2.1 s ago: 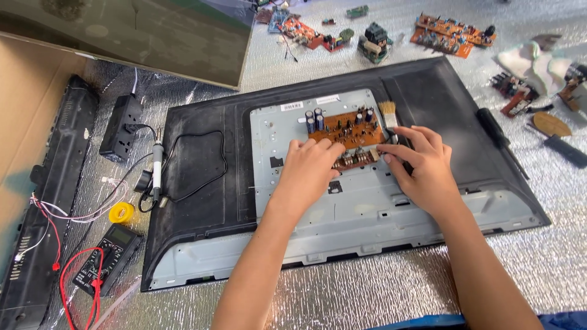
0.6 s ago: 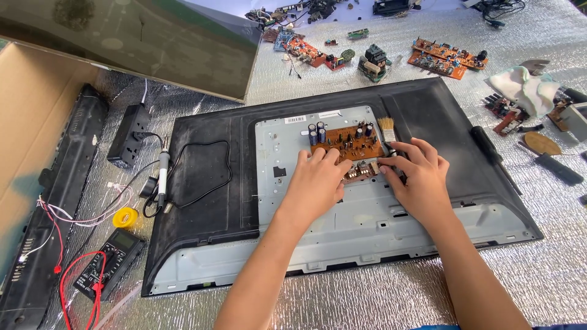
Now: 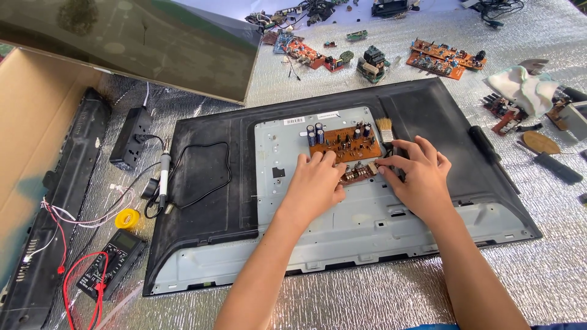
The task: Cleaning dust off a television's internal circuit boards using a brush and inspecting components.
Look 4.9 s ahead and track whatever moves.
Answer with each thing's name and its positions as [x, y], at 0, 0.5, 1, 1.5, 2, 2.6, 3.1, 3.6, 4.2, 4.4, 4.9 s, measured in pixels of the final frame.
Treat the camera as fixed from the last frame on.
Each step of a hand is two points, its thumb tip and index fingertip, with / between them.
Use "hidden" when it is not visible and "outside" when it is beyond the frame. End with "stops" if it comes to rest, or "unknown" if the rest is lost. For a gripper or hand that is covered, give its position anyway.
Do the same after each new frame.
left hand: [336, 187]/[341, 170] [334, 189]/[341, 172] [334, 189]/[342, 171] [334, 188]/[341, 169] [334, 186]/[341, 166] [334, 187]/[336, 167] [333, 189]/[336, 168] [335, 179]/[339, 165] [335, 172]/[344, 163] [337, 174]/[343, 163] [346, 178]/[341, 162]
right hand: [383, 171]/[380, 166] [386, 170]/[380, 167] [386, 174]/[381, 171] [385, 172]/[382, 172] [385, 174]/[383, 173] [404, 162]/[396, 154] [405, 161]/[397, 155] [405, 160]/[398, 154] [403, 163]/[416, 143] [400, 168]/[416, 141] [399, 168]/[416, 140]

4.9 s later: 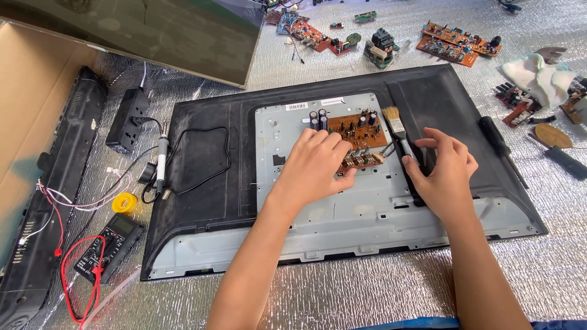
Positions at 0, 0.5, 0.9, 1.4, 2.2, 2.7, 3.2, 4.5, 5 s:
narrow brown circuit board with three knobs: [359, 160] [362, 155] [355, 153] [342, 156] [347, 159] [353, 158] [351, 167] stops
small paintbrush with black handle: [402, 138] [402, 138] [402, 138] [402, 138] [402, 138] [403, 143] [402, 143] [414, 154] [396, 171]
left hand: [351, 169]/[345, 152] [354, 166]/[346, 150] [344, 168]/[342, 148] [321, 165]/[326, 144] [324, 162]/[332, 146] [334, 167]/[337, 148] [330, 178]/[333, 154] [320, 158]/[323, 164] [322, 161]/[325, 165]
right hand: [406, 160]/[426, 131] [405, 160]/[426, 131] [403, 162]/[423, 134] [408, 165]/[421, 135] [407, 166]/[420, 135] [414, 162]/[422, 136] [413, 164]/[418, 140] [435, 151]/[438, 142] [418, 170]/[416, 168]

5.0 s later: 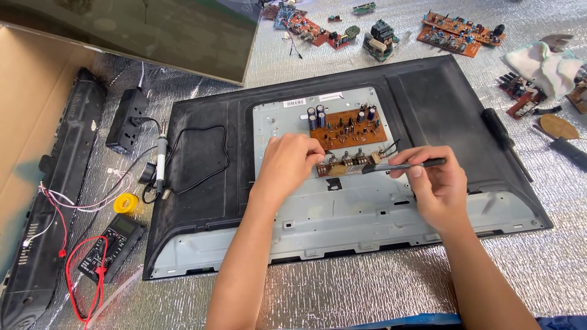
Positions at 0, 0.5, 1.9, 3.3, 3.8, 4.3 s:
small paintbrush with black handle: [385, 168] [380, 166] [420, 152] [361, 184] [362, 195] [340, 191]
right hand: [415, 165]/[413, 163] [411, 165]/[411, 160] [449, 151]/[454, 148] [371, 208]/[367, 212] [376, 225]/[371, 230] [357, 226]/[345, 231]

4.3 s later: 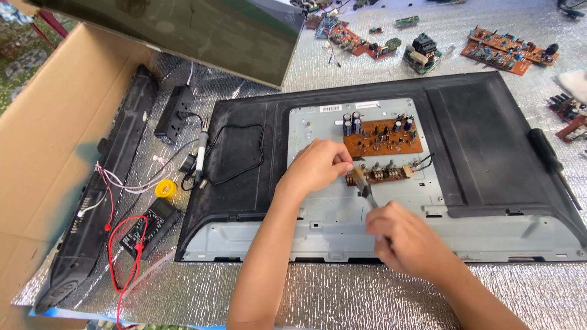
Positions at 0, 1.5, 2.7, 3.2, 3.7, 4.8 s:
narrow brown circuit board with three knobs: [379, 174] [394, 100] [339, 97] hidden hidden [395, 185]
small paintbrush with black handle: [370, 198] [445, 158] stops
left hand: [349, 165]/[348, 169] [367, 141]/[348, 143] [310, 143]/[289, 139] unknown
right hand: [385, 234]/[372, 237] [537, 168]/[514, 165] unknown

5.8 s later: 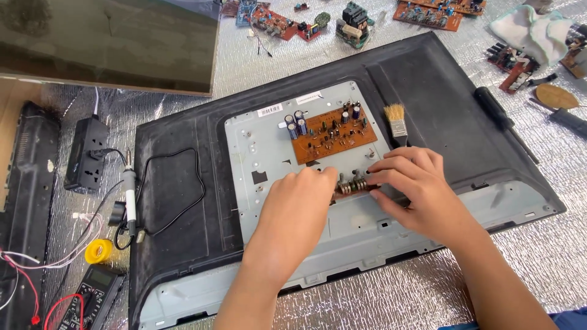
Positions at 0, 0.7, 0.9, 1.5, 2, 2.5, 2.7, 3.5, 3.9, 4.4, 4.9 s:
left hand: [291, 202]/[314, 204] [297, 195]/[321, 199] [295, 195]/[316, 200] [303, 195]/[320, 197] [314, 199]/[325, 182] [311, 202]/[324, 181] [316, 197]/[323, 189] [303, 202]/[322, 194] [314, 201]/[330, 197] [313, 219]/[331, 205] [315, 209]/[327, 196]
right hand: [371, 197]/[370, 186] [368, 189]/[361, 175] [360, 201]/[359, 175] [360, 205]/[360, 177] [361, 203]/[359, 176] [362, 202]/[361, 181] [362, 202]/[360, 179] [363, 202]/[359, 177] [363, 201]/[359, 177] [363, 200]/[358, 178] [369, 203]/[360, 179]

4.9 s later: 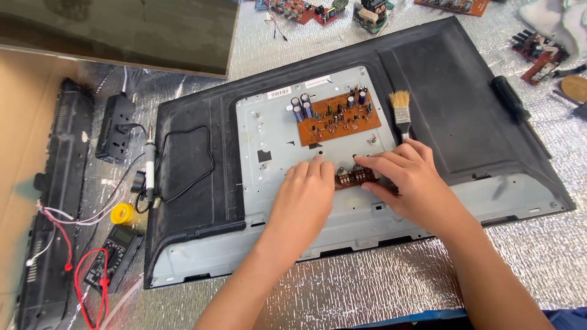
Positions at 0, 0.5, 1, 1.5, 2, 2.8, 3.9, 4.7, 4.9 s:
left hand: [314, 189]/[325, 178] [328, 191]/[326, 169] [327, 191]/[325, 170] [328, 190]/[326, 172] [327, 190]/[326, 173] [328, 192]/[327, 171] [328, 194]/[313, 185] [327, 194]/[314, 174] [327, 194]/[314, 173]
right hand: [365, 187]/[358, 163] [365, 187]/[355, 164] [365, 188]/[358, 167] [366, 187]/[358, 149] [366, 187]/[359, 165] [367, 187]/[356, 165] [372, 187]/[357, 166] [370, 186]/[359, 172] [370, 187]/[356, 167]

